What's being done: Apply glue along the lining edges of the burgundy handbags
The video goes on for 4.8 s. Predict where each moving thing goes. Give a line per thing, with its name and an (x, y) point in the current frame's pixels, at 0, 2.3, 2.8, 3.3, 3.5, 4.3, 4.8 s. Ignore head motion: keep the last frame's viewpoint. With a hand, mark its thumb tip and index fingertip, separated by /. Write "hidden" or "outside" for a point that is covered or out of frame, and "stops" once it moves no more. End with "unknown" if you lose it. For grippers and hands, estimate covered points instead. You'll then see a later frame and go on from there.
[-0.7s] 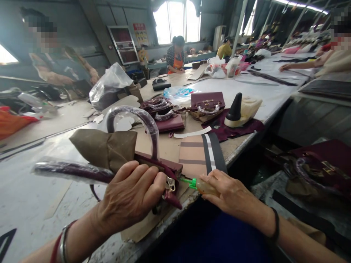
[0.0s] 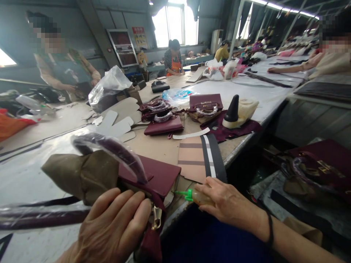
burgundy handbag with olive lining: (132, 186) hidden hidden hidden (126, 209) (125, 210) (129, 209)
glue bottle with green nozzle: (201, 197) (192, 232) (194, 217) (196, 220) (189, 246) (189, 236) outside
right hand: (204, 204)/(195, 187) (194, 241)/(187, 217) (195, 234)/(188, 213) (196, 238)/(189, 219) (194, 252)/(186, 229) (190, 248)/(185, 227) outside

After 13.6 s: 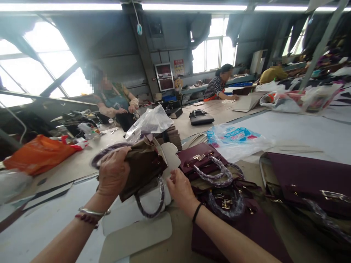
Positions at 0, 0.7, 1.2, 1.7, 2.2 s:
burgundy handbag with olive lining: (140, 165) (102, 171) (56, 179) (64, 192) (65, 194)
left hand: (123, 159)/(131, 149) (69, 159)/(74, 148) (28, 200)/(6, 196) (44, 214)/(45, 216) (64, 221)/(47, 223)
right hand: (169, 181)/(169, 175) (138, 166)/(137, 160) (88, 157)/(83, 159) (80, 173)/(77, 175) (85, 179)/(80, 178)

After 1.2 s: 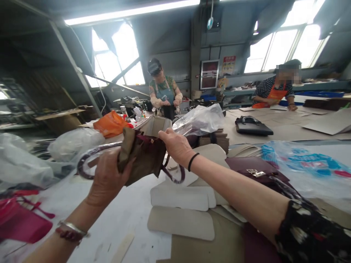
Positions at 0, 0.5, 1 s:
burgundy handbag with olive lining: (145, 150) (135, 159) (135, 161)
left hand: (133, 159)/(124, 152) (123, 170)/(123, 172) (132, 181)/(123, 178)
right hand: (164, 139)/(158, 139) (147, 148)/(144, 149) (149, 155)/(145, 152)

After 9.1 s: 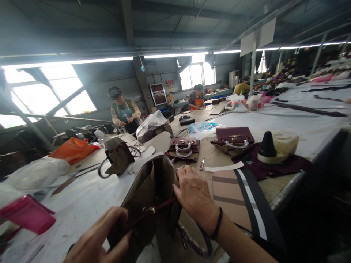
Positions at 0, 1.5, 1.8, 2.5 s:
burgundy handbag with gold clasp: (152, 208) (180, 199) (179, 196) (174, 188)
left hand: (131, 232)/(126, 225) (155, 177)/(162, 176) (158, 175)/(163, 175) (169, 165)/(161, 162)
right hand: (178, 183)/(177, 178) (181, 168)/(188, 167) (184, 160)/(190, 162) (182, 159)/(187, 165)

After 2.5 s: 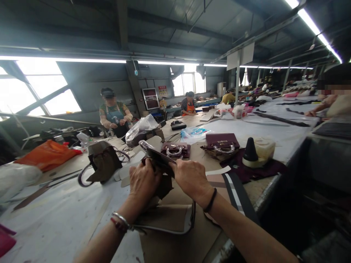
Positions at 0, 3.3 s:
burgundy handbag with gold clasp: (163, 194) (195, 224)
left hand: (159, 169)/(152, 167) (209, 188)/(206, 182)
right hand: (172, 163)/(177, 169) (227, 249)/(226, 251)

